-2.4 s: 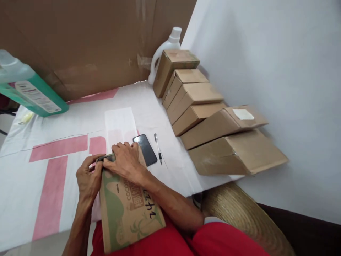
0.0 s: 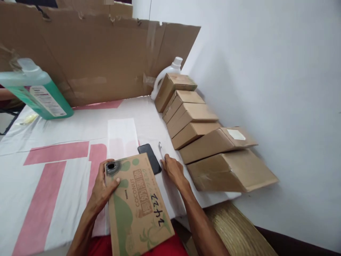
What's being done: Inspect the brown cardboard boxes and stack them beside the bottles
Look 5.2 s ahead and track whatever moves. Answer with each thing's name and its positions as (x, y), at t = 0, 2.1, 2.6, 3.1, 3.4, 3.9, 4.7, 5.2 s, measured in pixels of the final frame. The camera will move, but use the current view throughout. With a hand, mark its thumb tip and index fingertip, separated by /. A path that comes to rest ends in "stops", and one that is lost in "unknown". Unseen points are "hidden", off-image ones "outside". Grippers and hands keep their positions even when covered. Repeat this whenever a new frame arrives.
green-printed coconut cardboard box: (137, 205) hidden hidden (129, 210) (134, 193) (121, 214) (134, 201) (135, 201)
black smartphone: (151, 157) (119, 189) (121, 190) (141, 174) (167, 156) (140, 184) (167, 161) (152, 163)
right hand: (162, 160)/(163, 161) (126, 173)/(103, 192) (129, 173)/(105, 191) (157, 157)/(128, 170) (179, 148)/(156, 151) (153, 164)/(125, 181) (167, 158)/(165, 160) (156, 168)/(155, 162)

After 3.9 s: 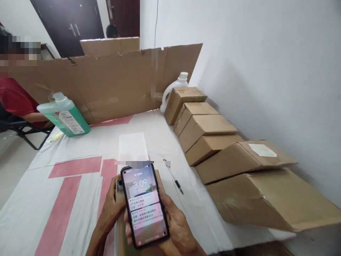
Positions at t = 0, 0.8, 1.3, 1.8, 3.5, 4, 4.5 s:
green-printed coconut cardboard box: (129, 238) (143, 225) (144, 225) (128, 217) (51, 134) stops
plain brown cardboard box: (269, 201) (269, 201) (269, 201) (269, 201) (269, 201) (263, 202) (125, 180)
black smartphone: (145, 205) (180, 179) (162, 181) (165, 185) stops
left hand: (128, 189)/(123, 177) (126, 192)/(118, 175) (106, 191)/(104, 178) unknown
right hand: (158, 183)/(129, 200) (178, 175)/(177, 178) (167, 187)/(166, 180) (169, 209)/(148, 195) (213, 216)/(209, 203) (334, 245)/(281, 217) (153, 193)/(145, 178)

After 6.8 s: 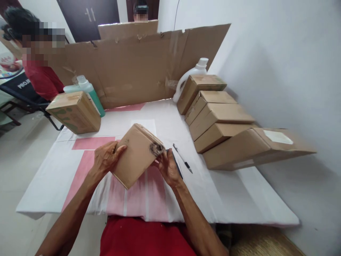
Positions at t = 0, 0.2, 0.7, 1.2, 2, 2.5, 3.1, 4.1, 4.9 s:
plain brown cardboard box: (136, 155) (134, 169) (141, 196) (143, 191) (145, 185) (142, 189) (141, 192) (151, 189) (144, 204)
black smartphone: (176, 165) (176, 165) (176, 165) (176, 165) (176, 165) (176, 165) (176, 165) (170, 164) (166, 178)
black and clear pen: (183, 159) (183, 159) (183, 159) (183, 159) (184, 156) (170, 157) (185, 144) (182, 162) (182, 162)
left hand: (124, 145)/(119, 151) (122, 155)/(119, 168) (122, 167)/(118, 162) (148, 168)/(151, 160) (147, 168)/(139, 154) (147, 169)/(139, 155) (147, 168)/(139, 155) (157, 163)/(148, 157) (146, 175)/(146, 167)
right hand: (168, 147)/(154, 146) (152, 156)/(149, 149) (156, 164)/(154, 161) (150, 156)/(144, 159) (188, 164)/(191, 168) (151, 156)/(149, 158) (173, 154)/(177, 159) (166, 171)/(175, 168) (177, 165)/(150, 174)

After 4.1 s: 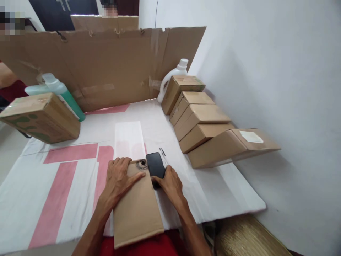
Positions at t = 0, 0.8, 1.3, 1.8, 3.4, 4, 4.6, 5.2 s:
plain brown cardboard box: (137, 205) (128, 227) (129, 227) (128, 233) (126, 208) (55, 162) (27, 141) (31, 141)
black smartphone: (157, 169) (152, 195) (147, 192) (147, 194) (157, 176) stops
left hand: (143, 171)/(133, 165) (131, 187)/(131, 178) (130, 191)/(130, 182) (132, 189)/(131, 178) (93, 207)/(107, 193) (21, 187)/(48, 176) unknown
right hand: (153, 176)/(162, 171) (163, 176)/(134, 191) (155, 179)/(136, 187) (155, 181)/(135, 186) (145, 245)/(142, 196) (59, 177)/(71, 163) (32, 156)/(47, 149) (288, 179)/(279, 168)

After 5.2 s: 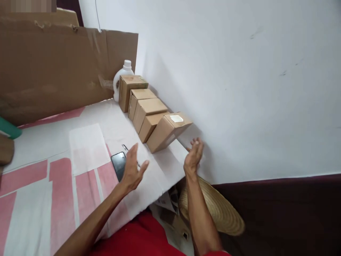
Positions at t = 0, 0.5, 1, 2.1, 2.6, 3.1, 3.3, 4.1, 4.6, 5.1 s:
narrow cardboard box with white label: (168, 130) (120, 143) (61, 177) (58, 202) (98, 218) (99, 214) (99, 210) (95, 213) (96, 213) (100, 215)
black and clear pen: (127, 150) (127, 150) (127, 150) (127, 150) (127, 150) (127, 150) (131, 157) (102, 161) (110, 161) (108, 161)
left hand: (147, 160)/(139, 144) (111, 174)/(98, 154) (100, 202)/(90, 181) (8, 181)/(34, 180) (76, 182)/(80, 184) (91, 184)/(83, 166) (93, 181)/(85, 167) (92, 182)/(85, 169) (83, 174)/(86, 170) (88, 174)/(90, 171)
right hand: (198, 142)/(196, 137) (133, 172)/(132, 157) (84, 176)/(81, 176) (70, 185)/(69, 168) (94, 179)/(93, 166) (123, 166)/(124, 163) (134, 163)/(137, 162) (88, 170)/(90, 169) (96, 163)/(94, 163) (98, 163)/(95, 164)

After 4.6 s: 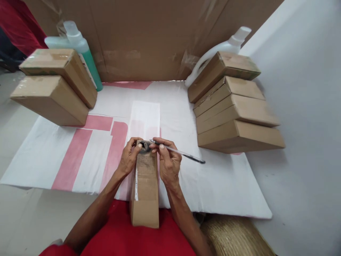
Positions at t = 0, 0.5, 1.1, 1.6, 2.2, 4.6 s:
black smartphone: (169, 161) (169, 161) (169, 161) (169, 161) (169, 161) (148, 166)
black and clear pen: (177, 151) (176, 151) (177, 151) (171, 150) (191, 134) (194, 156)
left hand: (141, 146)/(143, 143) (142, 147)/(145, 145) (142, 148)/(145, 143) (146, 159)/(142, 138) (145, 157)/(141, 138) unknown
right hand: (160, 144)/(156, 142) (163, 145)/(157, 144) (163, 145)/(158, 145) (152, 148)/(149, 149) (174, 141)/(176, 141) (154, 151)/(133, 158)

